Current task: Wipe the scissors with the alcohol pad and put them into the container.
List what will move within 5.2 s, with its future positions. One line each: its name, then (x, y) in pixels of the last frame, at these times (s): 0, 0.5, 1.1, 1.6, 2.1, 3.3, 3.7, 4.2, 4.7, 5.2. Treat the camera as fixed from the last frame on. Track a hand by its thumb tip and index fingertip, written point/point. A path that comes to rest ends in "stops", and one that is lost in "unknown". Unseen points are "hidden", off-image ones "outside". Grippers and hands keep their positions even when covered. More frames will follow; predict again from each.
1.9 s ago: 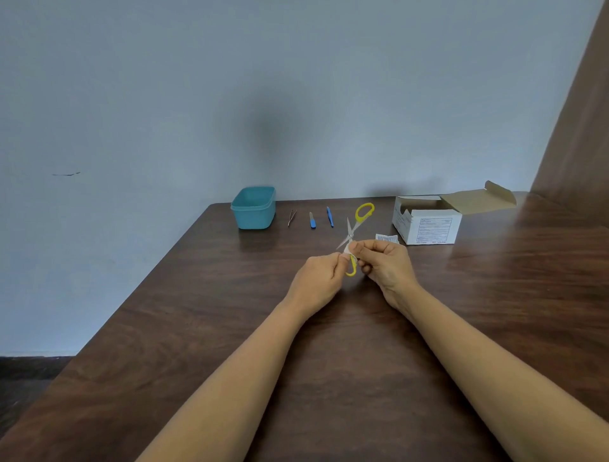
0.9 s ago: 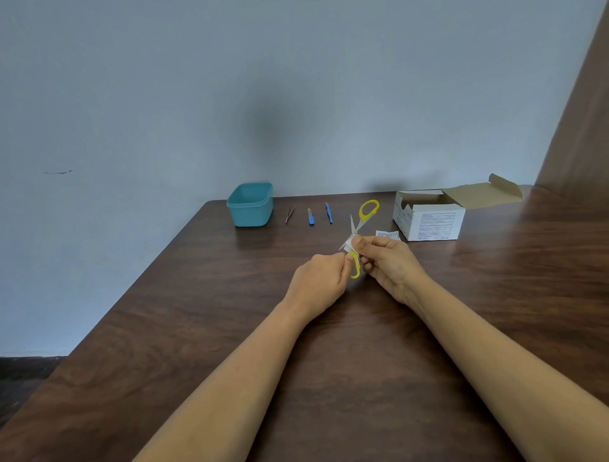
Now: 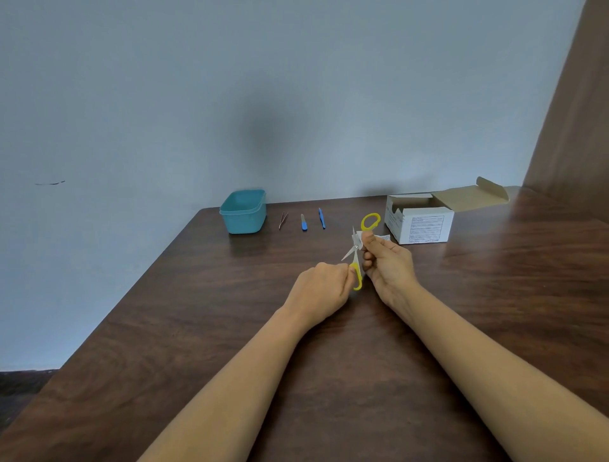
yellow-handled scissors: (356, 248) (351, 247) (361, 253) (361, 253) (348, 243) (358, 249) (362, 252) (362, 245) (334, 232) (330, 238)
white alcohol pad: (360, 239) (348, 246) (376, 235) (375, 234) (344, 247) (360, 240) (378, 229) (387, 219) (364, 227) (351, 249)
left hand: (352, 265)/(342, 283) (350, 264)/(340, 286) (355, 269)/(341, 291) (356, 270)/(342, 291) (349, 264)/(339, 288) (354, 267)/(347, 290) (357, 270)/(346, 293) (353, 264)/(340, 288) (329, 251)/(329, 275) (326, 249)/(329, 273)
right hand: (361, 233)/(359, 240) (349, 241)/(346, 244) (376, 230)/(376, 235) (373, 230)/(377, 235) (346, 247)/(345, 246) (361, 235)/(364, 239) (377, 225)/(380, 229) (386, 214)/(384, 219) (366, 219)/(362, 229) (346, 240)/(350, 249)

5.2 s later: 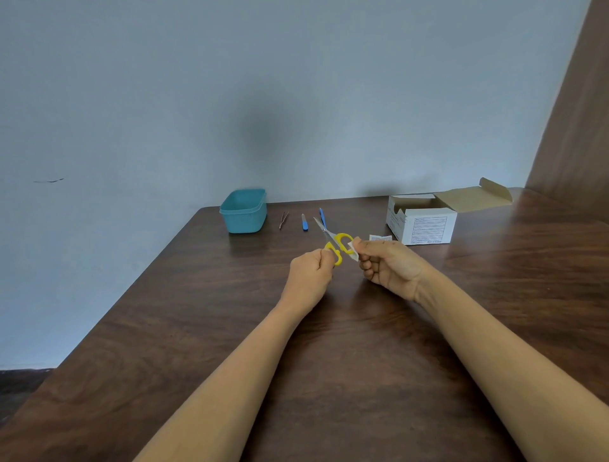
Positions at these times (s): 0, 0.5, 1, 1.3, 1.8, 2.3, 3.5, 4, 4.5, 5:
yellow-handled scissors: (332, 239) (351, 250) (355, 256) (355, 255) (356, 258) (352, 250) (325, 233) (323, 240) (323, 243) (331, 245)
white alcohol pad: (353, 251) (359, 251) (355, 255) (351, 250) (353, 257) (350, 248) (348, 242) (338, 253) (330, 266) (359, 242)
left hand: (327, 250)/(330, 275) (340, 255)/(336, 281) (348, 262)/(343, 287) (348, 259)/(341, 284) (347, 262)/(339, 286) (342, 255)/(338, 277) (318, 241)/(324, 265) (316, 230)/(316, 267) (318, 242)/(322, 263) (321, 238)/(331, 256)
right hand: (348, 241)/(351, 250) (352, 243)/(361, 249) (349, 246)/(352, 257) (347, 240)/(352, 253) (347, 246)/(351, 255) (348, 240)/(355, 252) (343, 235)/(345, 244) (334, 248)/(338, 255) (325, 266)/(329, 264) (361, 236)/(361, 238)

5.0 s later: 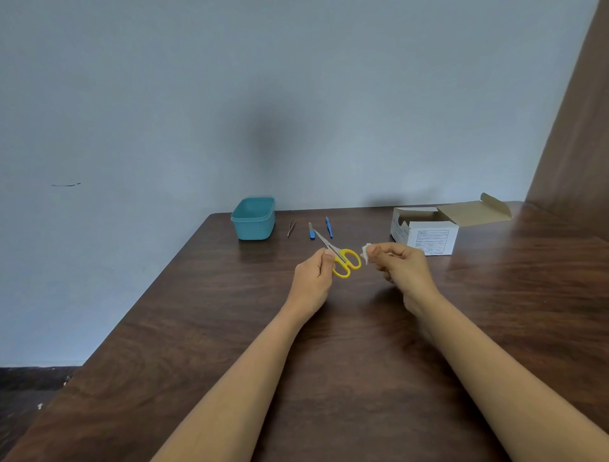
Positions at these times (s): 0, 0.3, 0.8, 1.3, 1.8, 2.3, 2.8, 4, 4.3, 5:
yellow-handled scissors: (339, 255) (344, 257) (342, 258) (350, 259) (324, 246) (332, 253) (296, 232) hidden hidden hidden
white alcohol pad: (365, 252) (362, 259) (360, 268) (365, 263) (340, 254) (334, 261) (315, 252) (312, 236) (313, 235) (324, 229)
left hand: (329, 248)/(338, 265) (337, 251)/(339, 273) (335, 252)/(333, 271) (347, 255)/(338, 274) (314, 246)/(328, 263) (316, 236)/(322, 258) (293, 228)/(293, 245) (244, 208)/(244, 202) (245, 206)/(247, 203) (263, 217)/(258, 220)
right hand: (367, 247)/(367, 249) (360, 253)/(361, 258) (356, 262)/(356, 268) (360, 254)/(365, 269) (340, 257)/(336, 256) (338, 263)/(337, 267) (318, 250)/(323, 253) (311, 228)/(313, 236) (313, 227)/(313, 234) (324, 223)/(323, 228)

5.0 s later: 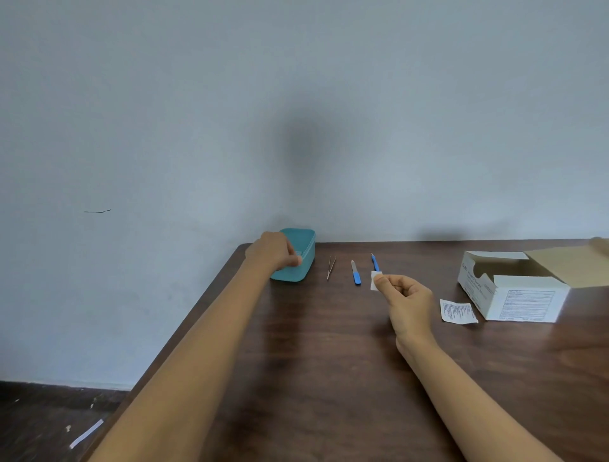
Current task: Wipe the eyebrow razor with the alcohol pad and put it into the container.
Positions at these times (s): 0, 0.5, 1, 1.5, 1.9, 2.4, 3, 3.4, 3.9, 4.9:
white alcohol pad: (376, 280) (380, 278) (423, 262) (419, 262) (406, 269) (416, 311) (421, 310) (423, 304) (422, 309) (429, 308)
long blue eyebrow razor: (376, 265) (376, 265) (378, 262) (381, 259) (370, 263) (385, 323) (397, 321) (396, 325) (400, 331) (407, 333)
left hand: (299, 257)/(293, 259) (304, 246)/(296, 241) (379, 256)/(367, 258) (366, 268)/(362, 263) (356, 283)/(358, 289) (357, 343)/(366, 352) (372, 337)/(387, 345) (372, 340)/(386, 346) (381, 348)/(392, 352) (388, 352)/(398, 355)
right hand: (376, 272)/(376, 278) (381, 271)/(381, 276) (422, 262)/(426, 263) (419, 263)/(424, 264) (405, 271)/(408, 268) (414, 315)/(415, 311) (421, 315)/(421, 311) (422, 310)/(415, 305) (414, 312)/(414, 309) (424, 307)/(419, 306)

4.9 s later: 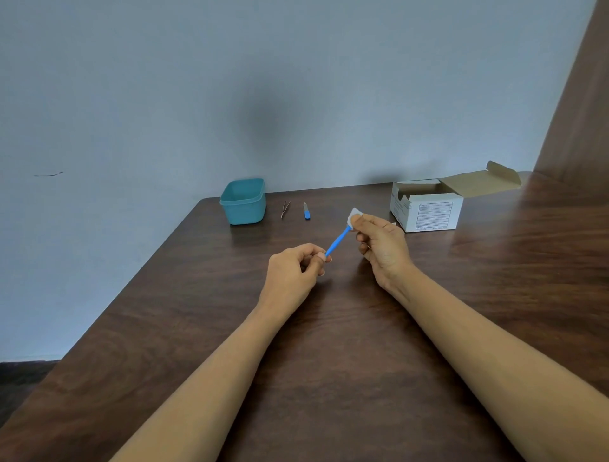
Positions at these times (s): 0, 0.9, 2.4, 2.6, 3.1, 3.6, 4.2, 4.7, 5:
right hand: (351, 218)/(348, 217) (351, 221)/(346, 220) (350, 226)/(353, 220) (349, 221)/(345, 220) (352, 220)/(341, 223) (349, 219)/(344, 215) (352, 213)/(352, 215) (361, 208)/(356, 208) (357, 212)/(352, 212)

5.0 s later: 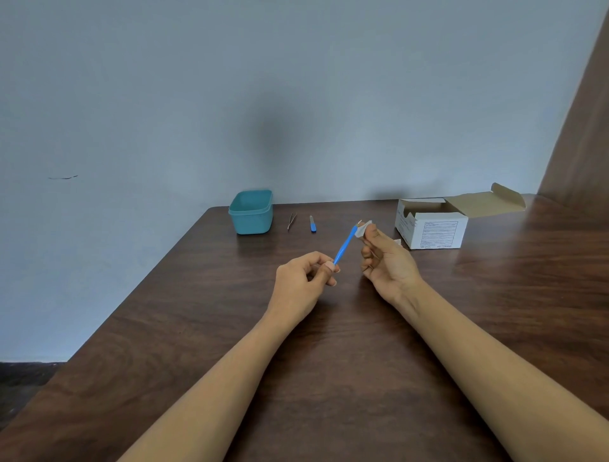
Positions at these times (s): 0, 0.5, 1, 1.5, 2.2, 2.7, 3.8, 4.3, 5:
white alcohol pad: (363, 230) (347, 238) (354, 231) (352, 237) (351, 238) (350, 239) (348, 235) (340, 238) (360, 233)
long blue eyebrow razor: (345, 245) (345, 247) (346, 252) (348, 256) (347, 258) (347, 258) (344, 259) (338, 254) (354, 252)
left hand: (331, 260)/(338, 266) (334, 262)/(341, 268) (337, 267)/(343, 277) (341, 269)/(347, 282) (342, 272)/(348, 285) (340, 271)/(348, 284) (344, 273)/(346, 286) (336, 268)/(340, 283) (346, 267)/(352, 285)
right hand: (363, 227)/(359, 227) (350, 235)/(342, 233) (348, 235)/(343, 232) (350, 237)/(346, 242) (350, 233)/(343, 246) (345, 235)/(342, 245) (345, 236)/(333, 240) (335, 242)/(331, 245) (355, 231)/(352, 231)

